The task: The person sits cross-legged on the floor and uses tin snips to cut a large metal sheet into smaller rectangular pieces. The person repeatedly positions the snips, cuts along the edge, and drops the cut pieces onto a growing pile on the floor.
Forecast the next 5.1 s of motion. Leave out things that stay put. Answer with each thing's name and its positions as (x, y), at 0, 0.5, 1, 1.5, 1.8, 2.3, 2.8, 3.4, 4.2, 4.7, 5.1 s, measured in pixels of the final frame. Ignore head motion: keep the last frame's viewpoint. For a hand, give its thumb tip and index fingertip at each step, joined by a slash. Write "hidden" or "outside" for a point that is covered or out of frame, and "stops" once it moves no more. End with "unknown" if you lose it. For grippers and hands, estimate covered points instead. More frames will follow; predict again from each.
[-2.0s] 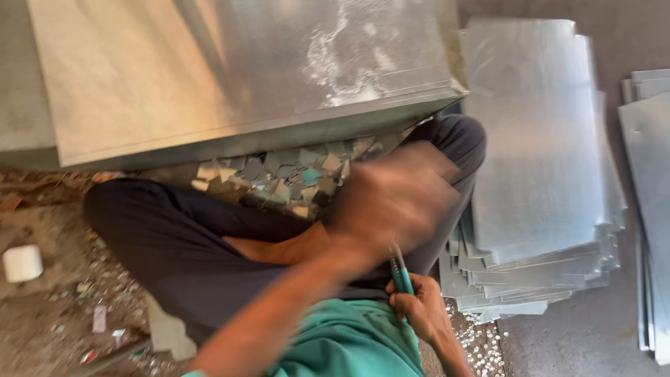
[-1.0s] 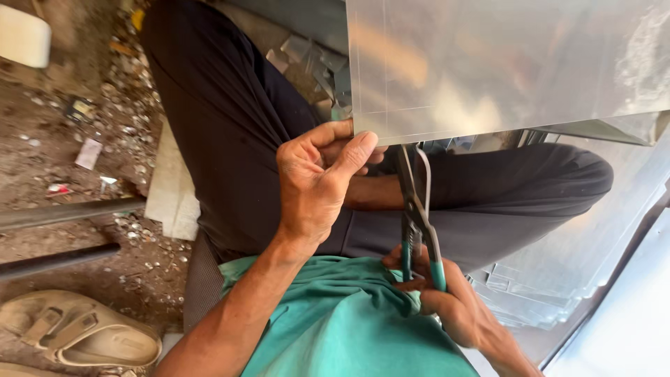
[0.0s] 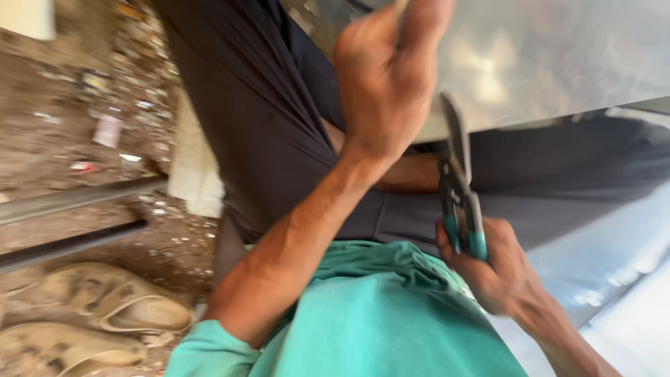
tin snips with teal handles: (459, 186) (517, 217) (503, 209) (516, 224) (503, 215) (435, 194) (440, 197) (502, 228) (490, 217) (467, 212) (443, 203)
large shiny metal sheet: (544, 58) (391, 51) (394, 58) outside outside (563, 43) (569, 53) (384, 11) (424, 8) outside (594, 11)
left hand: outside/(410, 64) (538, 151)/(536, 143) (529, 161)/(528, 147) (431, 63)/(430, 61) (272, 18)/(276, 35) (402, 134)/(404, 128) (410, 129)/(408, 135) (496, 150)/(497, 146) (532, 141)/(525, 139) (288, 36)/(320, 31) (379, 74)/(379, 103)
right hand: (467, 263)/(451, 245) (478, 292)/(463, 238) (475, 279)/(461, 245) (484, 275)/(481, 271) (465, 274)/(455, 265) (443, 283)/(408, 228) (430, 265)/(426, 257) (476, 296)/(462, 250) (486, 261)/(485, 252) (464, 261)/(459, 258) (444, 274)/(424, 254)

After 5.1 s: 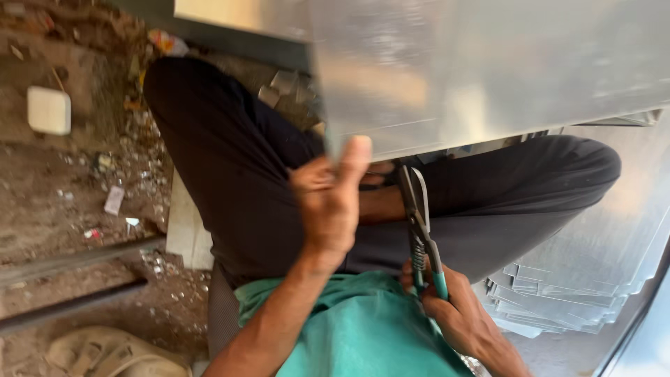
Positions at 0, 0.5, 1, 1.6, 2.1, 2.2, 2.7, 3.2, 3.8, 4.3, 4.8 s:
tin snips with teal handles: (421, 232) (402, 211) (411, 213) (480, 228) (472, 216) (472, 212) (454, 216) (415, 226) (417, 207) (487, 255) (484, 224)
large shiny metal sheet: (487, 65) (476, 91) (473, 96) (334, 114) (336, 107) (336, 102) (305, 78) (483, 96) (485, 109) (342, 93) (327, 106)
left hand: (330, 126)/(336, 148) (356, 164)/(360, 161) (350, 58)/(345, 126) (479, 171)/(474, 161) (483, 166)/(481, 156) (484, 153)/(477, 145) (402, 143)/(393, 140) (361, 162)/(362, 161) (374, 157)/(376, 160) (447, 152)/(452, 171) (487, 179)/(485, 170)
right hand: (431, 301)/(411, 284) (416, 291)/(386, 247) (426, 276)/(411, 269) (466, 296)/(445, 251) (452, 263)/(444, 258) (467, 260)/(461, 253) (458, 274)/(454, 277) (436, 306)/(405, 272) (424, 279)/(409, 266) (470, 313)/(450, 274) (467, 292)/(451, 250)

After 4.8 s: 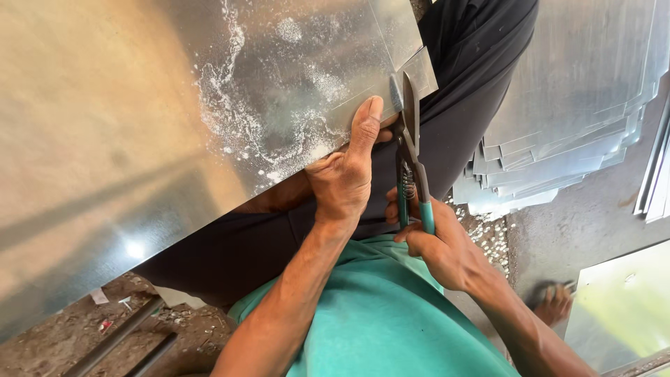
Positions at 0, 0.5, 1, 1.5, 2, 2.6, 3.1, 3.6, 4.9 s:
tin snips with teal handles: (411, 157) (410, 163) (393, 168) (385, 148) (401, 165) (372, 165) (303, 191) (315, 185) (410, 156)
large shiny metal sheet: (194, 115) (177, 99) outside outside (570, 80) stops
large shiny metal sheet: hidden hidden outside outside outside outside (246, 37) (238, 59) (173, 101)
left hand: (375, 119)/(372, 106) (361, 121)/(363, 117) (300, 127)/(289, 105) (557, 87)/(549, 87) outside outside (188, 197)/(198, 186) (139, 175)/(163, 177) (325, 104)/(328, 90)
right hand: (415, 242)/(391, 200) (426, 219)/(425, 212) (421, 225)/(416, 221) (405, 221)/(399, 222) (410, 211)/(401, 209) (389, 220)/(380, 214) (346, 274)/(309, 228) (343, 249)/(337, 244) (432, 193)/(431, 181)

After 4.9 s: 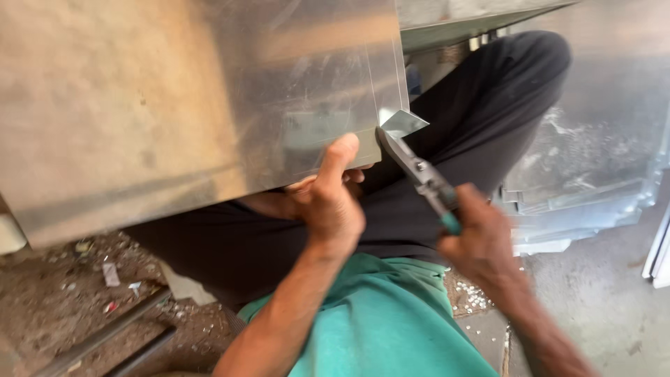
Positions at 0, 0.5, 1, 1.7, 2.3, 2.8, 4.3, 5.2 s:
tin snips with teal handles: (421, 178) (397, 194) (347, 199) (364, 198) (419, 180) (421, 170) (316, 197) (417, 182)
large shiny metal sheet: (199, 105) (155, 100) (342, 59) (343, 73) (243, 108) (226, 99) (314, 69) (228, 113)
left hand: (350, 121)/(353, 108) (7, 201)/(33, 173) (245, 187)/(255, 181) (153, 97)/(216, 143) (392, 134)/(387, 120) (364, 119)/(362, 108) (229, 201)/(233, 194) (381, 137)/(381, 123)
right hand: (440, 216)/(440, 204) (420, 237)/(413, 238) (388, 282)/(347, 245) (406, 263)/(384, 251) (414, 263)/(390, 218) (428, 226)/(427, 215) (355, 270)/(333, 255) (416, 265)/(390, 220)

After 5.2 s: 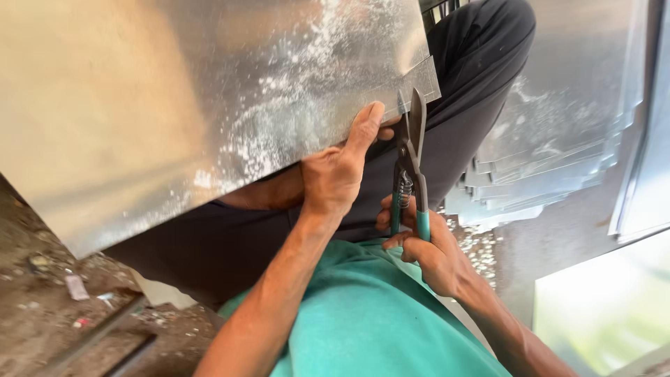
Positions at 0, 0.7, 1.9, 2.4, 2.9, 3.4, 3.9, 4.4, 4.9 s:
tin snips with teal handles: (411, 168) (406, 158) (324, 189) (327, 183) (330, 179) (430, 186) (421, 161) (426, 170) (427, 221)
large shiny metal sheet: (209, 99) (208, 95) (302, 65) (299, 71) (289, 77) (217, 82) (237, 79) (171, 63) outside
left hand: (373, 120)/(373, 106) (353, 110)/(351, 96) (220, 173)/(228, 164) (232, 167)/(240, 158) (173, 107)/(209, 137) (382, 129)/(384, 121) (413, 113)/(408, 104) (395, 120)/(385, 114) (392, 157)/(401, 141)
right hand: (412, 253)/(385, 208) (427, 212)/(421, 208) (357, 272)/(329, 249) (365, 267)/(331, 233) (363, 247)/(356, 247) (424, 256)/(402, 223) (414, 238)/(396, 214) (439, 224)/(437, 220) (420, 242)/(414, 231)

